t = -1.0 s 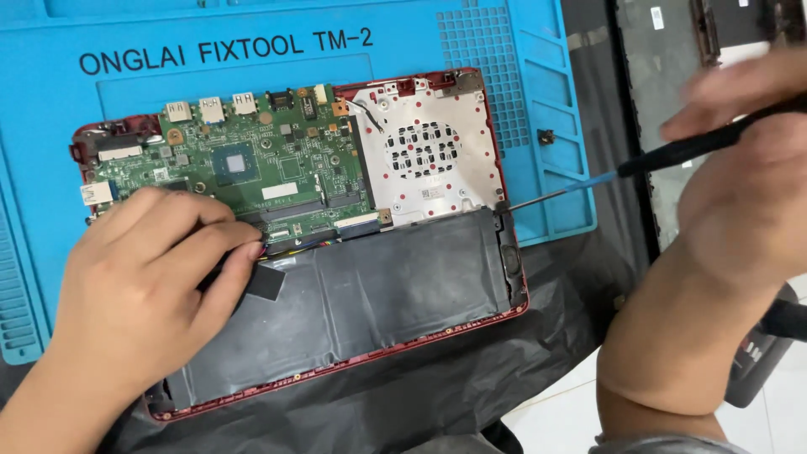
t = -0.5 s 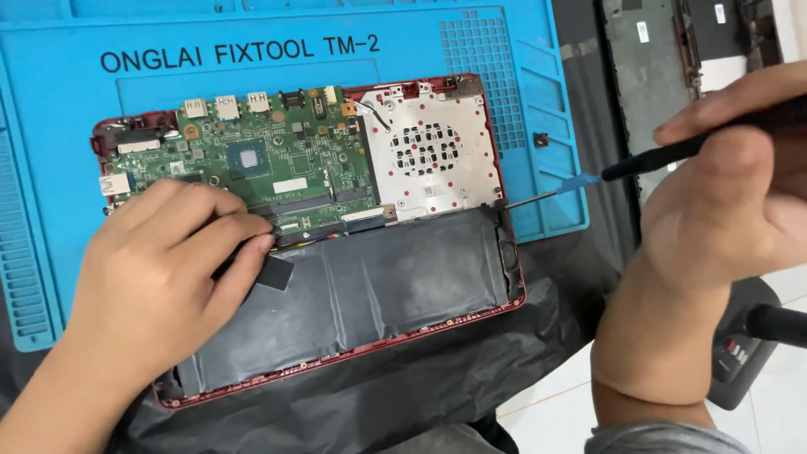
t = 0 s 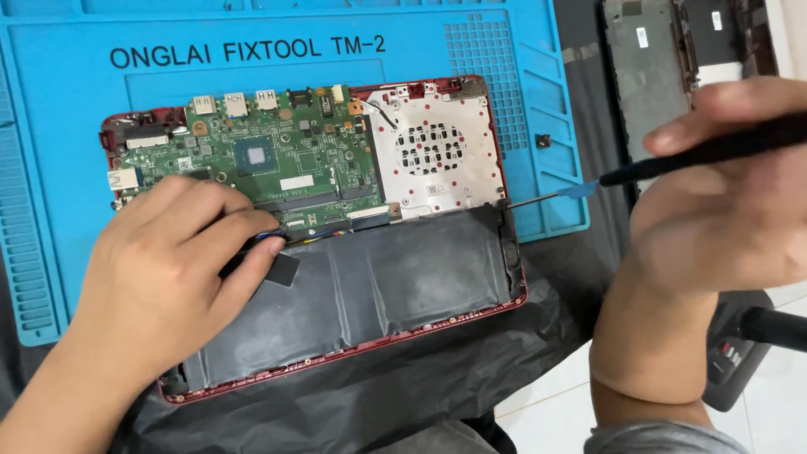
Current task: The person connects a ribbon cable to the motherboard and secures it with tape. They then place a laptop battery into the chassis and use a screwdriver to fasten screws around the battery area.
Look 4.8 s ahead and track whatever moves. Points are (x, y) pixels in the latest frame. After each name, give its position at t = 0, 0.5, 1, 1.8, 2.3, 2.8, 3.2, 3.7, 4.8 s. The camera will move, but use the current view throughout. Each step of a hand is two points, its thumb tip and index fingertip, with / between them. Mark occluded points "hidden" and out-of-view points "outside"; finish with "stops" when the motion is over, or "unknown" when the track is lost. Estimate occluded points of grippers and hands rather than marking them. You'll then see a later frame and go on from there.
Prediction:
black and blue precision screwdriver: (649, 168) (653, 179) (653, 176) (652, 183) (650, 194) (652, 168) (648, 129) (661, 139) (655, 136)
right hand: (788, 181)/(721, 144) (773, 184)/(699, 149) (743, 188)/(727, 115) (786, 201)/(719, 140) (792, 176)/(741, 159) (792, 173)/(759, 154) (709, 111)/(749, 41) (686, 101)/(697, 61) (694, 109)/(640, 125)

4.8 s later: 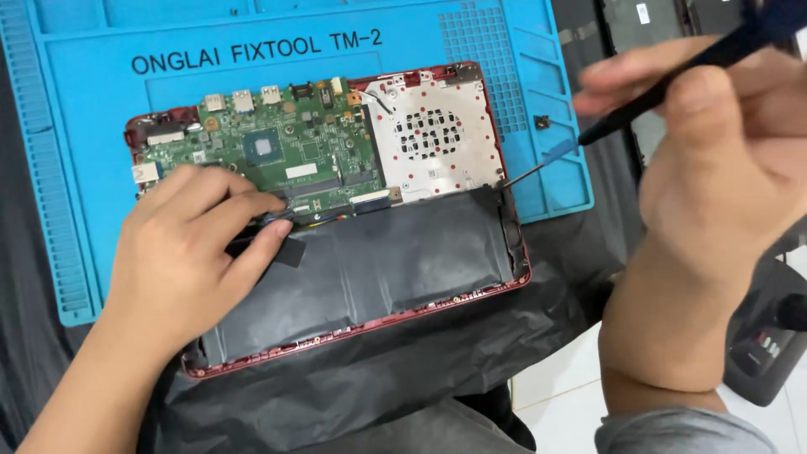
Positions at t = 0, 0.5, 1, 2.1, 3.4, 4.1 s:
black and blue precision screwdriver: (633, 110) (643, 135) (649, 151) (646, 170) (648, 177) hidden
laptop bottom cover: (668, 25) (668, 25) (668, 25) (668, 25) outside outside
left hand: (283, 225)/(272, 210) (285, 225)/(274, 207) (289, 226)/(278, 208) (259, 225)/(252, 210) (689, 275)/(744, 242) (568, 419)/(656, 436)

